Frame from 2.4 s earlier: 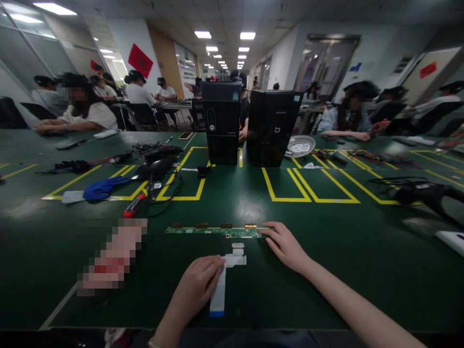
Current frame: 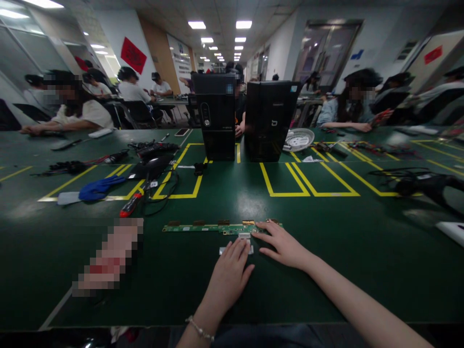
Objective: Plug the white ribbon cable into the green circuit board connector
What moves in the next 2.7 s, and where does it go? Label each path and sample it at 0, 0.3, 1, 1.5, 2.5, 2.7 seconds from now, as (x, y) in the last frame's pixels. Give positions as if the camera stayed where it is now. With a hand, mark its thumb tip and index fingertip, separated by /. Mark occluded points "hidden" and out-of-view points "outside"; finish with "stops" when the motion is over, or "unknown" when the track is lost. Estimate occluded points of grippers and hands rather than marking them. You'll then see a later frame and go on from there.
left hand: (251, 263)/(253, 245) (250, 263)/(251, 244) (248, 263)/(251, 244) (252, 264)/(252, 243) (199, 260)/(205, 248) (199, 259)/(205, 247)
right hand: (261, 250)/(252, 234) (262, 252)/(252, 234) (262, 253)/(252, 235) (262, 253)/(252, 234) (257, 252)/(246, 240) (253, 258)/(242, 243)

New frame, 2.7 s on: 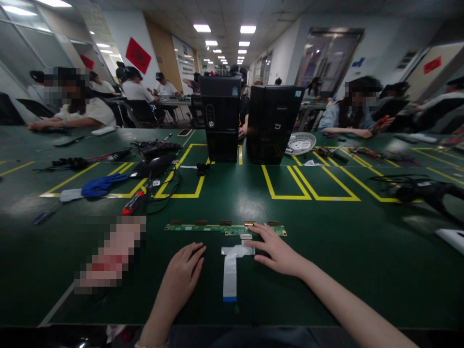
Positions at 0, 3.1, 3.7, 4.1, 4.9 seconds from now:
white ribbon cable: (231, 261) (383, 222) (381, 223) (351, 227) (292, 235)
long green circuit board: (225, 228) (395, 217) (402, 217) (410, 224) (410, 224)
right hand: (255, 259)/(244, 244) (403, 240)/(410, 236) (406, 241)/(411, 239) unknown

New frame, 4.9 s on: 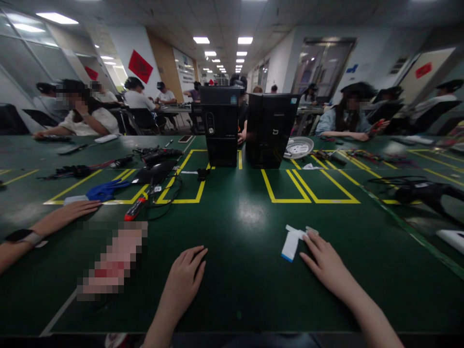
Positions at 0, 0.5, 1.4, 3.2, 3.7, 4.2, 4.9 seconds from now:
white ribbon cable: (293, 239) (222, 264) (218, 266) (218, 266) (234, 255) (234, 261) (234, 264)
long green circuit board: (407, 228) (407, 228) (407, 228) hidden (265, 226) (228, 235) (228, 233)
right hand: (303, 253)/(301, 236) (229, 291)/(225, 257) (385, 238)/(407, 239) unknown

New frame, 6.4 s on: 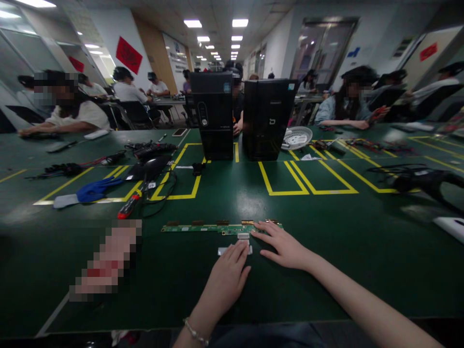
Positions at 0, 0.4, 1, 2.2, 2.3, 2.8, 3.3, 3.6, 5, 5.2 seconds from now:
white ribbon cable: (230, 255) (230, 255) (229, 261) (228, 260) (228, 259) (228, 259) (239, 260) (277, 256) (366, 207) (366, 207)
long green circuit board: (221, 228) (222, 228) (221, 228) (222, 227) (222, 227) (221, 227) (235, 227) (282, 228) (381, 202) (382, 203)
left hand: (247, 266)/(251, 248) (244, 263)/(252, 247) (239, 259)/(252, 249) (229, 246)/(243, 238) (222, 249)/(235, 239) (202, 260)/(209, 249) stops
right hand: (261, 253)/(251, 233) (261, 253)/(251, 233) (261, 254)/(251, 233) (262, 252)/(251, 231) (262, 249)/(251, 233) (254, 260)/(242, 240) (265, 265)/(253, 241) (306, 273)/(294, 246) (385, 221)/(392, 219) (385, 221)/(392, 219)

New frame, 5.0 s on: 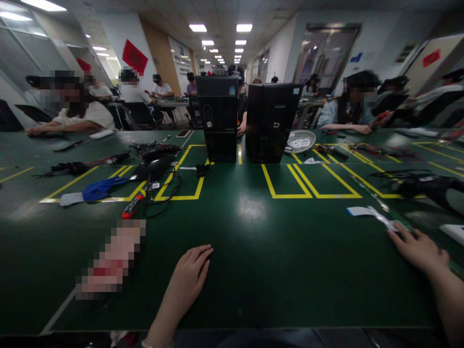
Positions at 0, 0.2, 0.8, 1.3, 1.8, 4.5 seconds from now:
white ribbon cable: (370, 212) (370, 212) (369, 217) (363, 221) (275, 240) (234, 261)
long green circuit board: (386, 208) (387, 208) (395, 215) (395, 215) (395, 215) hidden
left hand: (207, 261)/(214, 250) (207, 261)/(214, 250) (207, 261)/(214, 249) (207, 260)/(214, 249) (207, 261)/(215, 251) (226, 277)/(245, 266)
right hand: (389, 227)/(397, 225) (390, 227)/(397, 225) (390, 229)/(396, 231) (378, 233)/(378, 229) (292, 247)/(283, 234) unknown

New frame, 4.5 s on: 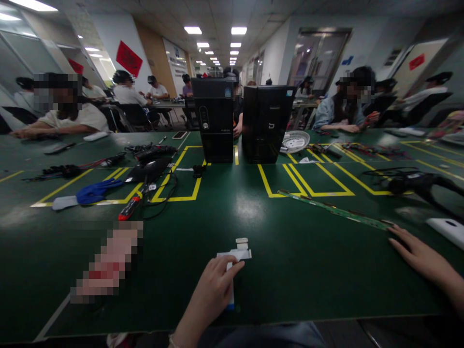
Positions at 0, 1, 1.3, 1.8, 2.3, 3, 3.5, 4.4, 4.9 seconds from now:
white ribbon cable: (232, 260) (242, 254) (242, 255) (243, 255) (243, 255) (234, 256) stops
long green circuit board: hidden (262, 208) (258, 207) (245, 214) (224, 225) stops
left hand: (224, 276)/(244, 264) (240, 276)/(246, 256) (240, 276)/(246, 257) unknown

